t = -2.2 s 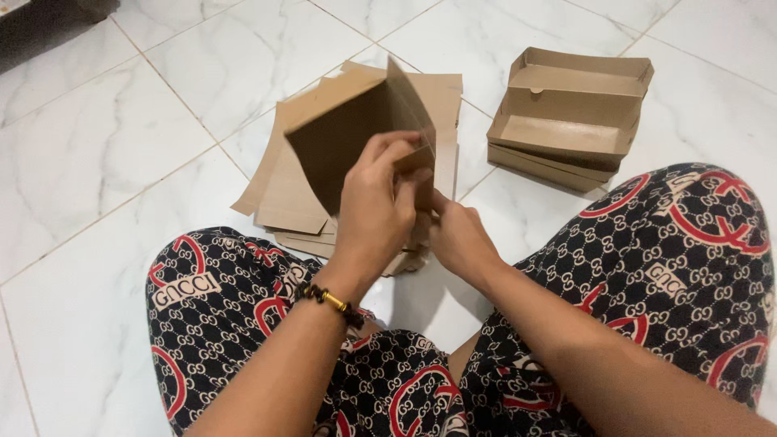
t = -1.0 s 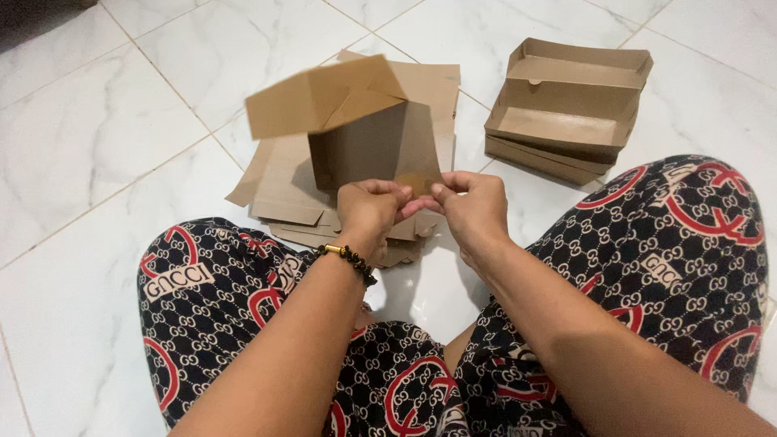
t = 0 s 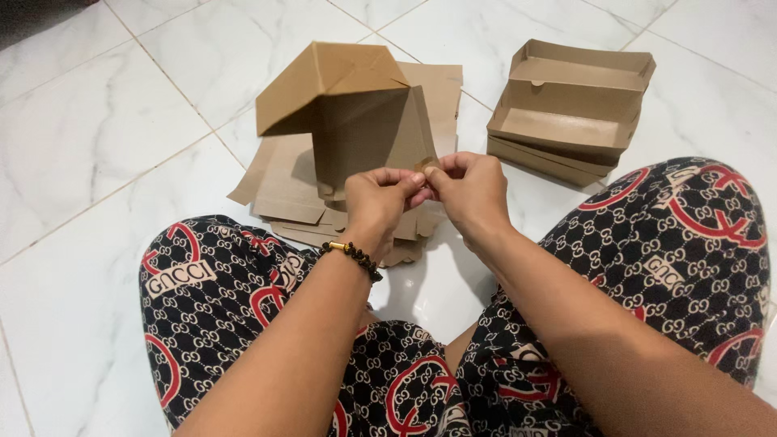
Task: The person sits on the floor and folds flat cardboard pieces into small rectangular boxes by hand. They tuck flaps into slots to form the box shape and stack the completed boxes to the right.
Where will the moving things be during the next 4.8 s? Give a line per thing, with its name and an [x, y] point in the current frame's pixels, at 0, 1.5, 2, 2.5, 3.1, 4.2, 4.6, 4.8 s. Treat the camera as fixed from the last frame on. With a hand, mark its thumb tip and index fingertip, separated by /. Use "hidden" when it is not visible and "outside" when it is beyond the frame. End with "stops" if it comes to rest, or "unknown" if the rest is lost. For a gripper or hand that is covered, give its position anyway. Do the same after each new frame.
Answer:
brown cardboard clamshell box: [358, 125] [339, 101] [354, 137] [367, 188] [430, 184] [418, 227] [420, 150] [424, 160]
left hand: [419, 174]/[419, 178] [424, 168]/[427, 170] [431, 157]/[431, 156] [411, 137]/[408, 116] [336, 112]/[350, 66] [291, 81]/[318, 115] [245, 70]/[309, 97] [274, 140]/[373, 153]
right hand: [431, 170]/[430, 175] [421, 174]/[430, 158] [428, 156]/[432, 144] [430, 146]/[442, 129] [493, 117]/[524, 74] [436, 107]/[460, 113] [530, 53]/[547, 64] [528, 73]/[541, 91]

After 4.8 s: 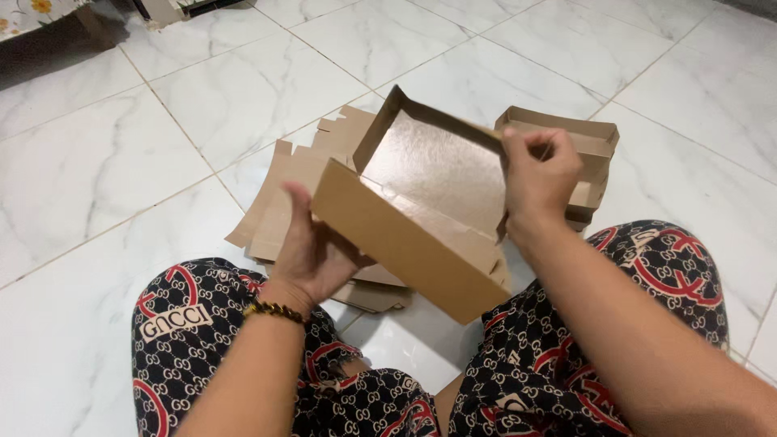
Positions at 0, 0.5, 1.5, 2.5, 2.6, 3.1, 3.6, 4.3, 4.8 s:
brown cardboard clamshell box: [419, 204] [389, 178] [418, 235] [399, 235] [386, 233] [379, 230] [366, 217] [554, 64] [526, 140]
left hand: [283, 184]/[372, 195] [361, 163]/[365, 164] [386, 152]/[395, 118] [375, 171]/[370, 175] [355, 166]/[356, 171] [353, 167]/[344, 171] [339, 155]/[338, 158] [413, 158]/[398, 130] [456, 213]/[447, 181]
right hand: [511, 131]/[523, 147] [447, 192]/[460, 155] [444, 199]/[431, 196] [418, 192]/[403, 178] [430, 192]/[413, 182] [438, 189]/[411, 168] [403, 215]/[393, 152] [557, 142]/[529, 136] [536, 187]/[530, 192]

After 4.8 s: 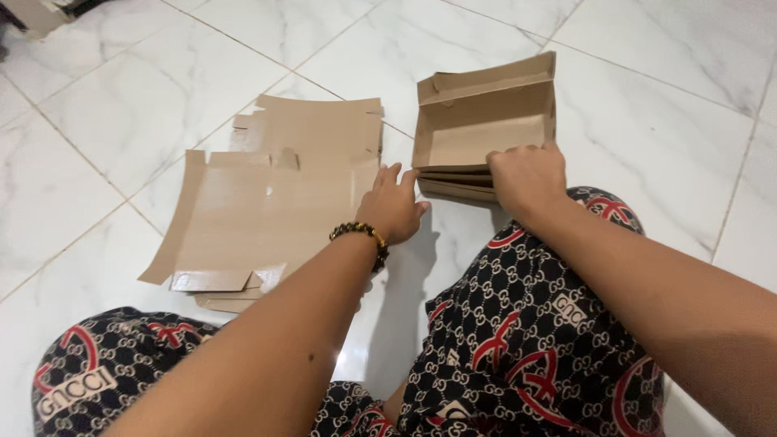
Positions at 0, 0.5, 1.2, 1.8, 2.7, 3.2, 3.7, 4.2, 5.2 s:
brown cardboard clamshell box: [486, 121] [492, 122] [462, 128] [464, 131] [524, 127] [530, 134] stops
stack of nested cardboard boxes: [467, 185] [467, 185] [476, 178] [466, 190] [533, 198] stops
brown die-cut cardboard box blank: [261, 218] [261, 218] [261, 218] [261, 218] [261, 218] [261, 218] [307, 197] [381, 181] [318, 172]
left hand: [423, 206]/[412, 172] [434, 182]/[410, 158] [419, 165]/[399, 163] [416, 163]/[401, 167] [421, 192]/[441, 166] [415, 198]/[392, 170] [405, 200]/[390, 183] [440, 212]/[439, 222] [347, 171]/[357, 169]
right hand: [505, 170]/[500, 174] [503, 180]/[493, 184] [524, 156]/[525, 142] [524, 184]/[540, 169] [461, 174]/[464, 175] [465, 191]/[457, 148] [419, 201]/[420, 170] [453, 176]/[451, 174] [373, 165]/[358, 173]

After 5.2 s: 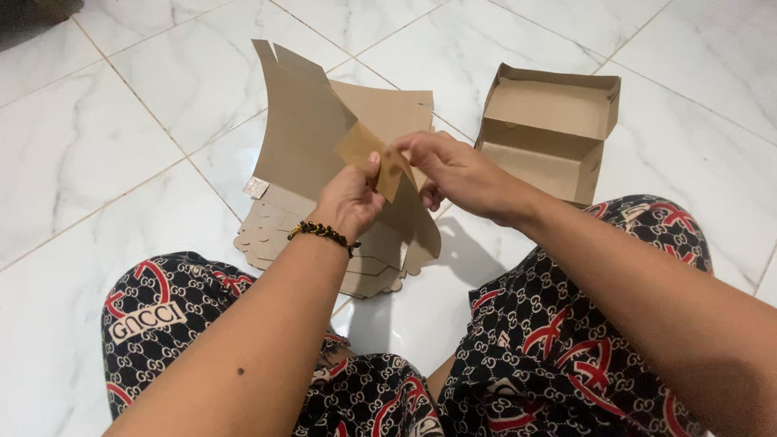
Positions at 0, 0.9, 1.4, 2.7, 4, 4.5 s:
brown die-cut cardboard box blank: [346, 152] [336, 169] [355, 89] [342, 107] [344, 191] [340, 192]
left hand: [372, 153]/[382, 152] [413, 181]/[406, 171] [398, 113]/[402, 105] [391, 158]/[393, 166] [381, 172]/[381, 169] [377, 180]/[375, 179]
right hand: [412, 145]/[392, 154] [426, 178]/[443, 176] [431, 124]/[432, 122] [418, 170]/[407, 202] [407, 181]/[384, 185] [413, 185]/[389, 187]

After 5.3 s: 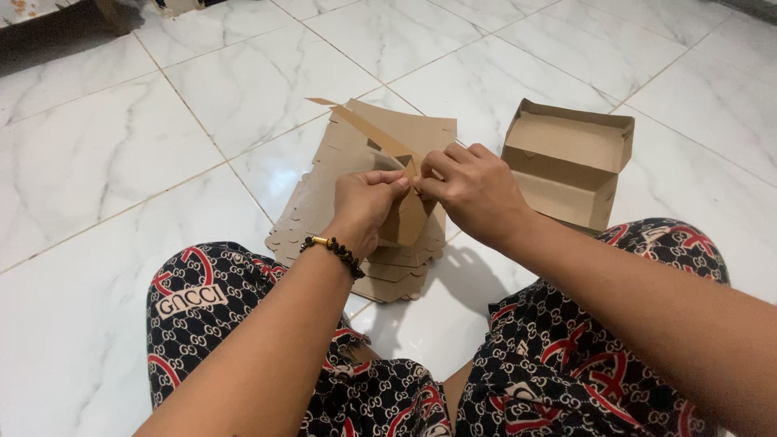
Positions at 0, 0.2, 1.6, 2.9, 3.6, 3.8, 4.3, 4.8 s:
brown die-cut cardboard box blank: [398, 172] [400, 170] [425, 215] [399, 178] [412, 159] [416, 157] [431, 154] [429, 151]
left hand: [406, 179]/[407, 179] [407, 180]/[410, 179] [405, 141]/[410, 146] [414, 145]/[403, 146] [427, 180]/[422, 168] [426, 188]/[419, 179] [430, 174]/[431, 177] [420, 158]/[423, 175]
right hand: [431, 189]/[422, 185] [422, 183]/[418, 171] [466, 153]/[424, 164] [436, 188]/[437, 160] [434, 177]/[447, 180] [441, 181]/[455, 190] [444, 181]/[448, 180] [439, 177]/[424, 226]

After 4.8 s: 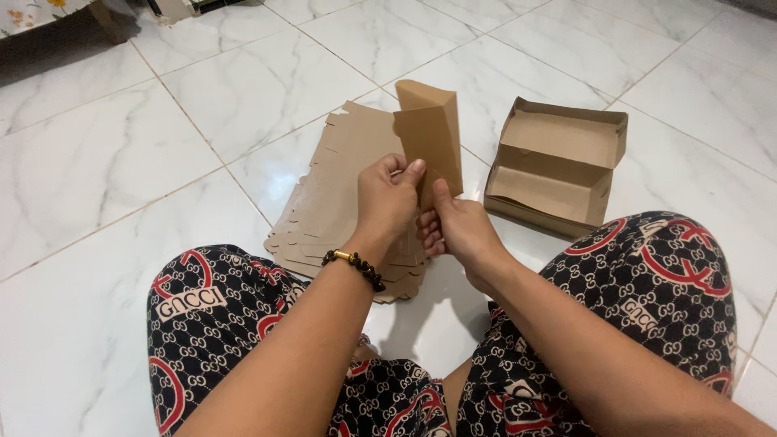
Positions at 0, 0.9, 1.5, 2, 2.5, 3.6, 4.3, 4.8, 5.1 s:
brown die-cut cardboard box blank: [429, 152] [374, 212] [379, 212] [366, 214] [370, 213] [369, 214] [387, 182] [405, 163] [393, 187]
left hand: [420, 159]/[424, 176] [423, 203]/[428, 190] [414, 213]/[413, 217] [424, 214]/[427, 215] [417, 211]/[418, 206] [416, 215]/[408, 213] [374, 167]/[392, 188] [371, 138]/[395, 170] [349, 186]/[369, 198]
right hand: [439, 178]/[425, 227] [462, 185]/[484, 166] [468, 204]/[468, 184] [439, 221]/[419, 218] [444, 223]/[421, 214] [436, 194]/[430, 191] [446, 173]/[439, 160] [448, 197]/[436, 215] [492, 177]/[506, 172]

